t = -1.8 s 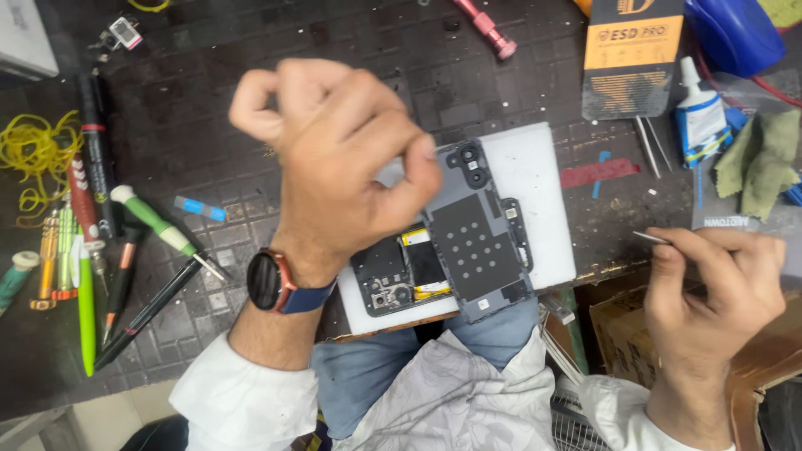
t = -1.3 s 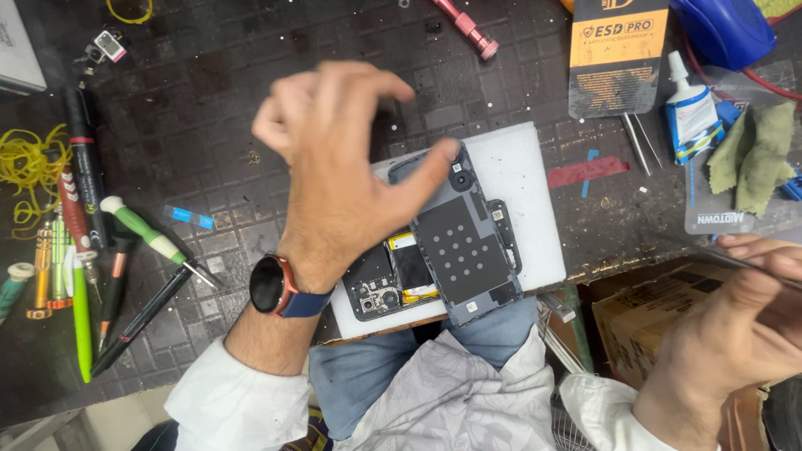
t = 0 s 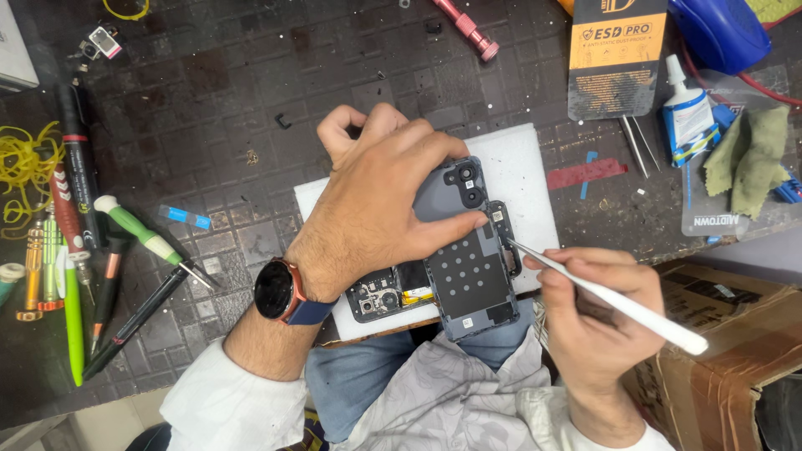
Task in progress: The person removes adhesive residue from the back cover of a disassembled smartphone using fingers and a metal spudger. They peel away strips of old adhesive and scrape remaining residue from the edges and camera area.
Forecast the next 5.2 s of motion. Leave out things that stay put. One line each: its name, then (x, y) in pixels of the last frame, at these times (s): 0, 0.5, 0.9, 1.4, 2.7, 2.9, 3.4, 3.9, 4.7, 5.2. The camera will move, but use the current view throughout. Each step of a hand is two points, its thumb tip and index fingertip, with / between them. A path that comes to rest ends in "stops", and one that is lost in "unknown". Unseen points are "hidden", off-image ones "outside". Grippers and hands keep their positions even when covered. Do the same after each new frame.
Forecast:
gray smartphone back cover: (464, 248) (463, 248) (458, 249) (459, 246) (461, 246) (461, 246) (459, 248) (454, 218) (485, 196) (480, 219)
silver metal tweezers: (606, 296) (571, 297) (564, 303) (545, 300) (564, 305) (560, 303) (548, 300) (621, 299) (634, 269) (617, 258)
left hand: (481, 226)/(460, 156) (485, 230)/(462, 160) (485, 234)/(464, 161) (484, 234)/(470, 160) (484, 233)/(470, 158) (483, 233)/(471, 158) (482, 235)/(471, 162) (465, 172)/(443, 131) (440, 198)/(471, 154) (469, 227)/(462, 187)
right hand: (554, 267)/(582, 262) (525, 257)/(543, 259) (519, 260)/(538, 261) (508, 256)/(527, 259) (519, 255)/(538, 262) (516, 254)/(536, 263) (511, 251)/(530, 259) (583, 263)/(614, 270) (594, 255)/(592, 241) (573, 250)/(595, 239)

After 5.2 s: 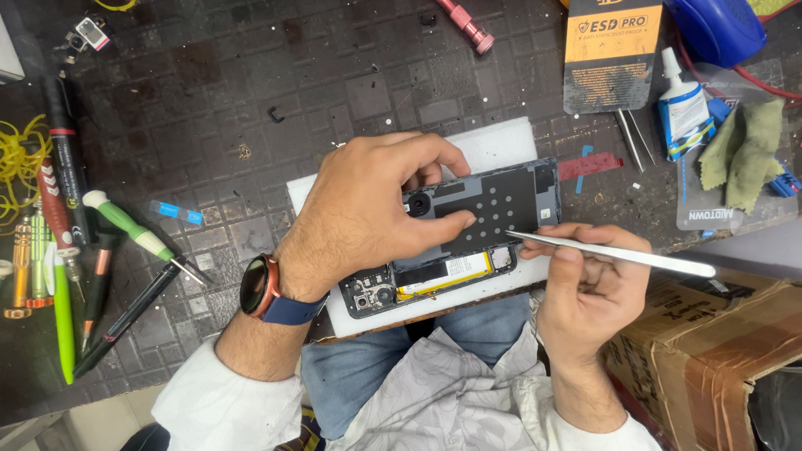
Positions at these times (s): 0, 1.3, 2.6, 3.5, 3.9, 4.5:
silver metal tweezers: (610, 252) (595, 260) (587, 259) (588, 255) (582, 278) (548, 320)
right hand: (567, 244)/(589, 233) (542, 253)/(557, 242) (530, 252)/(542, 246) (535, 251)/(548, 243) (528, 267)/(548, 255) (536, 307)/(528, 290)

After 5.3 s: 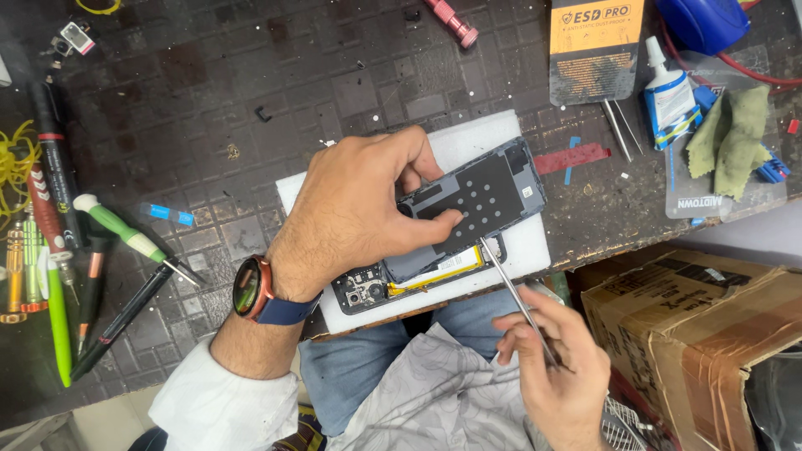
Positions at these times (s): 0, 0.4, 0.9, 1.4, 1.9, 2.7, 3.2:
gray smartphone back cover: (456, 209) (456, 216) (456, 218) (456, 216) (456, 217) (460, 202) (335, 22)
silver metal tweezers: (521, 304) (533, 307) (536, 306) (537, 308) (537, 307) (552, 293) (570, 231)
left hand: (455, 220)/(426, 183) (455, 226)/(428, 186) (453, 229)/(421, 190) (453, 228)/(421, 190) (453, 230)/(421, 188) (442, 209)/(419, 182) (306, 61)/(288, 30)
right hand: (520, 325)/(527, 290) (533, 316)/(530, 301) (526, 307)/(535, 291) (526, 303)/(532, 290) (520, 301)/(532, 293) (530, 294)/(538, 283) (557, 244)/(563, 205)

